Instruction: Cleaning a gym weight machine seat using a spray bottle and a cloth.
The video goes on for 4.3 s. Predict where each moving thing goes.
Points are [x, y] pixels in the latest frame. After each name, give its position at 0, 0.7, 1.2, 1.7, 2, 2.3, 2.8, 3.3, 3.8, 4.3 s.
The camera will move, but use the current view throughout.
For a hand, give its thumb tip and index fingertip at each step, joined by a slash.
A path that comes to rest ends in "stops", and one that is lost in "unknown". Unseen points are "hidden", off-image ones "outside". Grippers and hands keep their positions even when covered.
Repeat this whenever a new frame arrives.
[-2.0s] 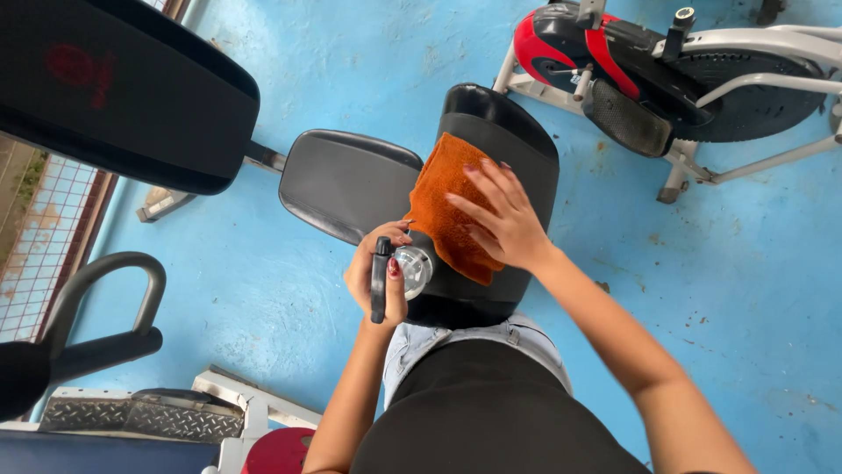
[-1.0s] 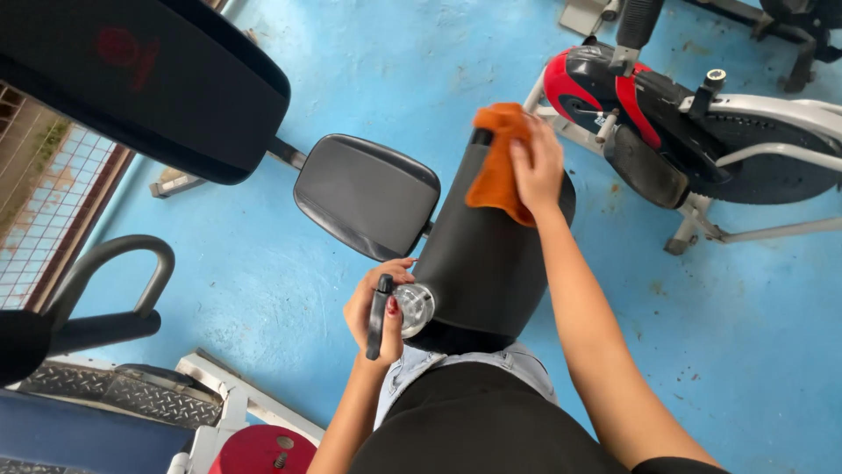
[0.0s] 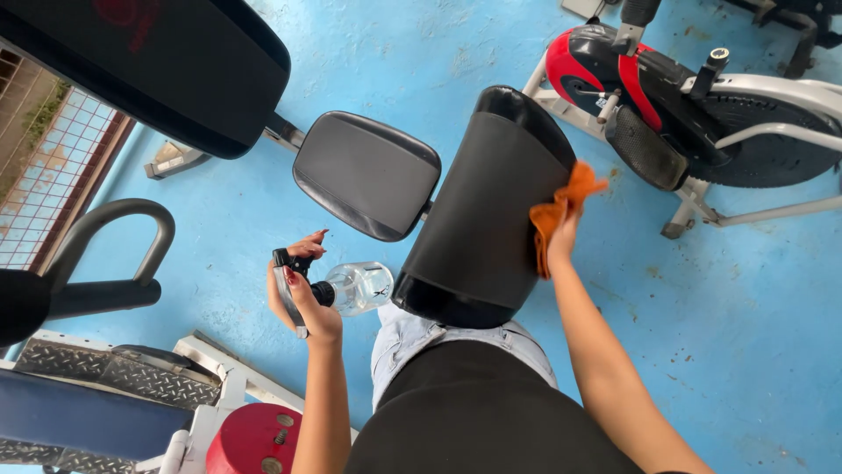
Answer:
orange cloth: [560, 211] [544, 201] [481, 190] [451, 235] [540, 168] [500, 250] [487, 167] [529, 244] [526, 247] [462, 255]
clear spray bottle with black trigger: [339, 288] [344, 253] [323, 240] [303, 228] [303, 205] [307, 185] [336, 202] [384, 201] [404, 233] [380, 245]
left hand: [284, 265]/[312, 254] [291, 226]/[319, 218] [268, 208]/[300, 205] [244, 182]/[280, 185] [262, 152]/[296, 161] [269, 133]/[300, 145] [306, 152]/[332, 165] [353, 160]/[372, 173] [372, 202]/[387, 202] [359, 218]/[368, 214]
right hand: [559, 199]/[571, 187] [589, 229]/[572, 212] [465, 197]/[494, 154] [430, 244]/[432, 208] [531, 148]/[559, 142] [487, 247]/[510, 225] [475, 173]/[481, 139] [512, 242]/[534, 225] [515, 273]/[513, 250] [446, 289]/[436, 262]

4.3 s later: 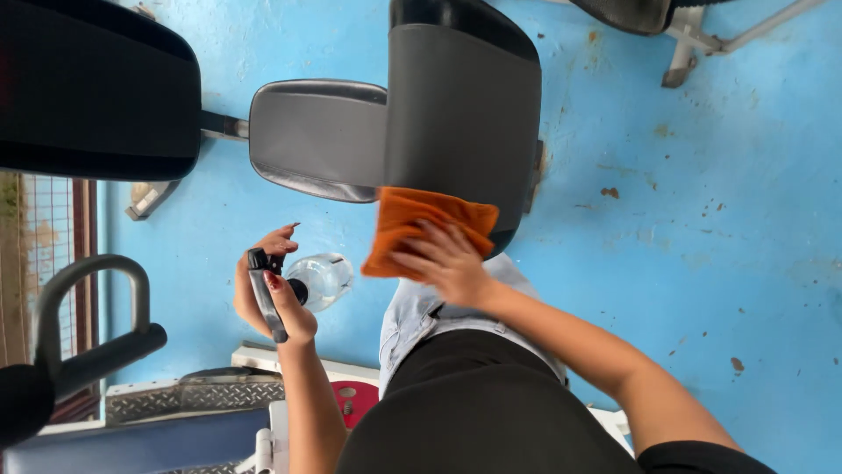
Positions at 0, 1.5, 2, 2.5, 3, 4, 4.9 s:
orange cloth: [426, 232] [486, 246] [442, 246] [413, 243] [504, 230] [536, 57] outside
clear spray bottle with black trigger: [307, 286] [191, 354] [181, 357] [220, 334] [254, 342] [393, 222] [390, 223]
left hand: [263, 275]/[285, 255] [132, 341]/[174, 318] [119, 345]/[163, 321] [171, 314]/[204, 299] [245, 315]/[268, 306] [374, 185]/[405, 213] [383, 197]/[409, 198]
right hand: [423, 271]/[403, 249] [491, 236]/[507, 224] [466, 252]/[455, 234] [441, 239]/[428, 231] [509, 219]/[515, 224] [545, 51]/[539, 48] outside

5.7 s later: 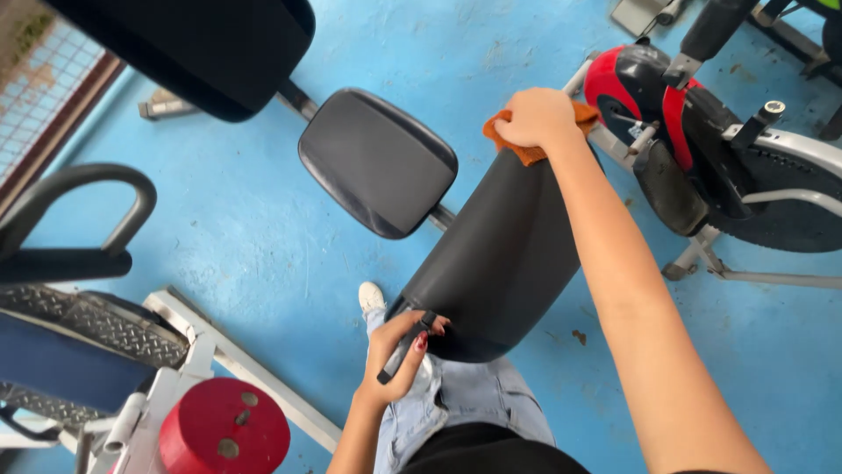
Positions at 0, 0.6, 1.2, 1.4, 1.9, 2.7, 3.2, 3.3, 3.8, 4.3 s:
orange cloth: [537, 133] [452, 220] [422, 287] [496, 179] [482, 219] [568, 244] [581, 256] [583, 226] [551, 292] [525, 338]
clear spray bottle with black trigger: [417, 362] [253, 386] [224, 387] [235, 399] [259, 380] [320, 356] [348, 355] [354, 364] [360, 345] [326, 370]
left hand: [421, 336]/[439, 332] [215, 371]/[251, 347] [187, 368]/[230, 344] [202, 377]/[243, 354] [230, 357]/[270, 336] [305, 326]/[335, 311] [353, 344]/[371, 323] [362, 354]/[378, 329] [366, 343]/[379, 316] [308, 361]/[342, 335]
right hand: [494, 123]/[522, 138] [436, 248]/[416, 218] [417, 320]/[399, 284] [443, 199]/[451, 182] [473, 249]/[465, 211] [530, 231]/[566, 218] [545, 264]/[562, 245] [557, 218]/[580, 197] [513, 301]/[536, 284] [551, 316]/[545, 311]

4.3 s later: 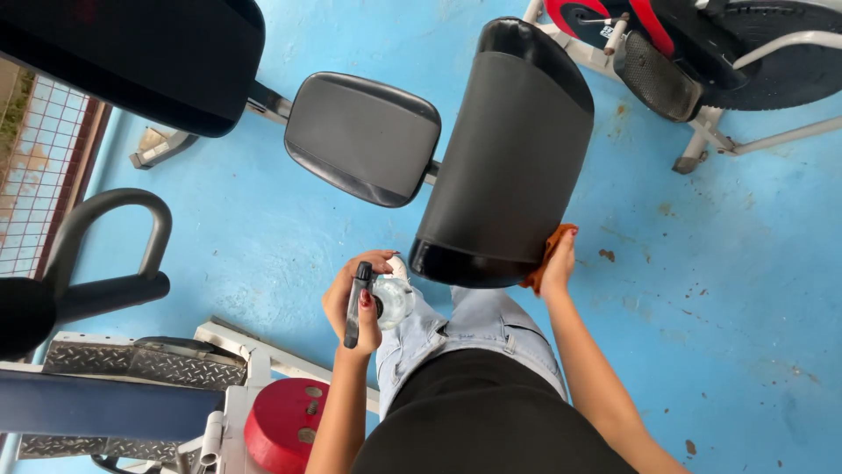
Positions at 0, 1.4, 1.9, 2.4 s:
orange cloth: [550, 255] [514, 234] [457, 224] [523, 64]
clear spray bottle with black trigger: [382, 302] [305, 284] [318, 275] [321, 307]
left hand: [364, 293]/[385, 273] [285, 264]/[318, 251] [284, 253]/[318, 241] [288, 298]/[314, 277]
right hand: [567, 225]/[561, 226] [512, 232]/[534, 214] [394, 242]/[433, 193] [511, 28]/[524, 7]

